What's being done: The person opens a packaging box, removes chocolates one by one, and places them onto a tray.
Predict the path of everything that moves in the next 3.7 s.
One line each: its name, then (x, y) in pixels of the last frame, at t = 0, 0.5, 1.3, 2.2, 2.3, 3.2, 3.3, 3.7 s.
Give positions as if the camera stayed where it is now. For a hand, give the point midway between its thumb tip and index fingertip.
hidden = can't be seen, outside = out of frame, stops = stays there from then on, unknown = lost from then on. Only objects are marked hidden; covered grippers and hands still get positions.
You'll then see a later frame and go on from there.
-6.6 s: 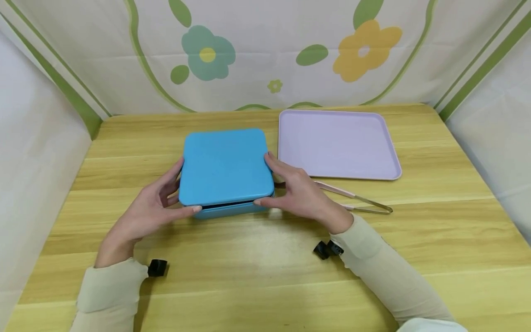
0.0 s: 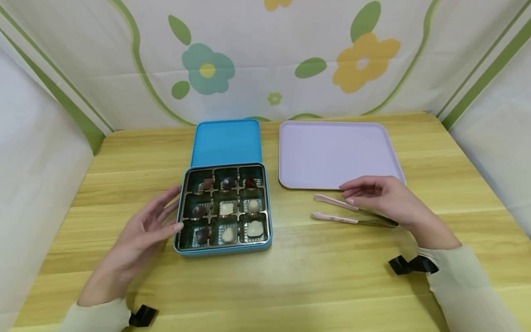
pink-tipped metal tongs: (354, 213) (353, 213) (353, 212) (352, 213) (352, 213) (337, 187) (325, 179) (288, 172)
left hand: (177, 209) (184, 223) stops
right hand: (346, 194) (359, 212) (354, 216) (352, 216) (354, 218) (343, 194) (329, 185) (291, 173)

